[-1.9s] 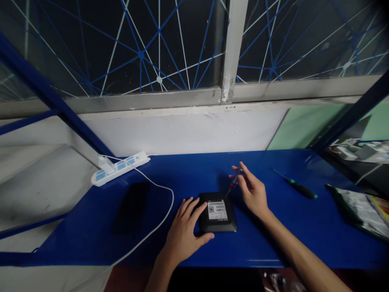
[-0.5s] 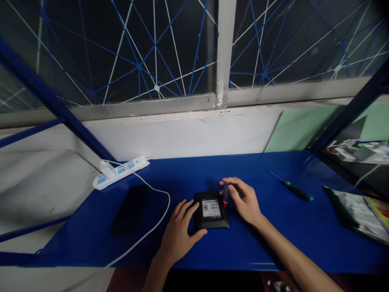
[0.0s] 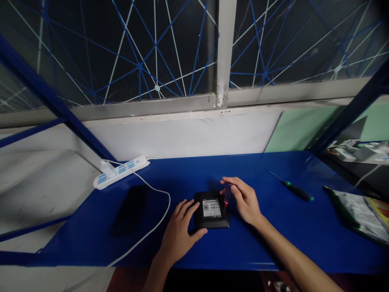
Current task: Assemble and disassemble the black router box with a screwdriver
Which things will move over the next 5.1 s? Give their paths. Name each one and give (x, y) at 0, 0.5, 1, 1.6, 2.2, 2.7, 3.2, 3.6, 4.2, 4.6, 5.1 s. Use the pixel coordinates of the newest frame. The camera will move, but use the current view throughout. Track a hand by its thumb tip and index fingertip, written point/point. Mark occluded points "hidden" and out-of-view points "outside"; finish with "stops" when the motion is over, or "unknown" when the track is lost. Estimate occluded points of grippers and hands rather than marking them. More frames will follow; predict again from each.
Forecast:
small screwdriver with clear and red handle: (227, 200) (227, 200) (226, 202) (226, 199) (226, 198) (225, 198) (225, 198) (221, 195) (216, 198) stops
right hand: (231, 186)/(222, 180) (231, 187)/(222, 183) (228, 189)/(222, 181) (229, 189)/(222, 180) (222, 192)/(222, 178) (225, 190)/(223, 174) (226, 192)/(222, 175) (224, 191)/(227, 173) (223, 195)/(217, 182) (225, 194)/(218, 180) (224, 194)/(217, 184)

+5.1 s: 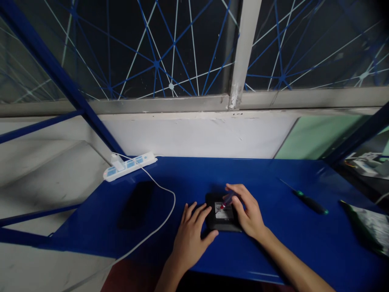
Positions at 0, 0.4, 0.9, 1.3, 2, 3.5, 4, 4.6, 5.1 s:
small screwdriver with clear and red handle: (225, 204) (225, 201) (224, 200) (224, 201) (225, 202) (235, 190) (241, 187) stops
right hand: (234, 198)/(226, 186) (231, 197)/(227, 183) (231, 196)/(228, 180) (230, 198)/(226, 184) (228, 199)/(225, 186) (237, 186)/(241, 172) (244, 181)/(249, 167) (241, 184)/(244, 171) (247, 181)/(246, 168)

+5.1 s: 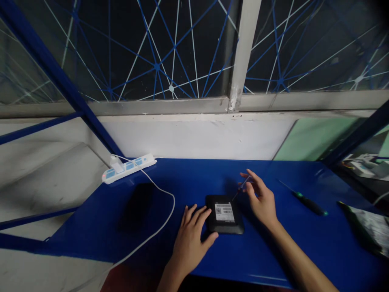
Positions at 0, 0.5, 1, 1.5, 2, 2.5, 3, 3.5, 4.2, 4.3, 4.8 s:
small screwdriver with clear and red handle: (241, 187) (242, 191) (244, 192) (242, 191) (241, 191) (243, 191) (242, 190) (248, 194) (238, 200) stops
right hand: (247, 182)/(246, 170) (249, 182)/(248, 171) (247, 183)/(247, 181) (248, 184)/(245, 178) (250, 183)/(247, 176) (247, 184)/(249, 178) (248, 183)/(247, 175) (249, 186)/(254, 174) (240, 192)/(239, 183) (240, 192)/(239, 184) (243, 190)/(238, 180)

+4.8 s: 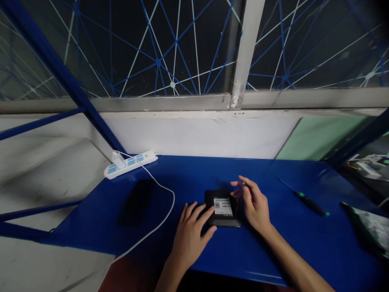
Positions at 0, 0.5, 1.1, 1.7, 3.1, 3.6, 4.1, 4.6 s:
small screwdriver with clear and red handle: (239, 197) (239, 198) (238, 200) (238, 200) (239, 200) (239, 198) (217, 197) (218, 199)
right hand: (243, 188)/(238, 178) (244, 188)/(239, 177) (237, 190)/(237, 183) (239, 191)/(238, 187) (239, 191)/(236, 183) (241, 188)/(241, 174) (216, 188)/(218, 179) (218, 190)/(219, 184)

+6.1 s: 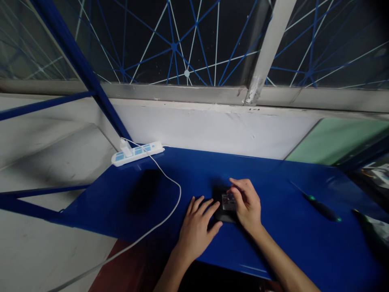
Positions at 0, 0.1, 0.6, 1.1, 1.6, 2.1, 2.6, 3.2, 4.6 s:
small screwdriver with clear and red handle: (229, 196) (229, 195) (230, 194) (230, 196) (229, 197) (229, 196) (229, 197) (263, 195) (245, 193)
right hand: (234, 189)/(229, 181) (235, 188)/(231, 177) (236, 189)/(232, 180) (240, 188)/(232, 178) (232, 188)/(233, 175) (234, 188)/(231, 181) (234, 188)/(232, 176) (256, 176)/(259, 171) unknown

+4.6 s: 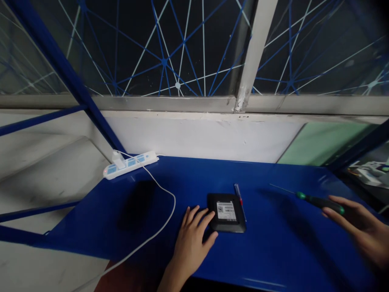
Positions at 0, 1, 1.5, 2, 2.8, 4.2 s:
green and black screwdriver: hidden (281, 214) (277, 213) (272, 215) (285, 251) hidden
left hand: (213, 231)/(215, 212) (213, 230)/(215, 212) (213, 230)/(215, 212) (220, 234)/(214, 217) (221, 234)/(221, 196) (221, 237)/(221, 196)

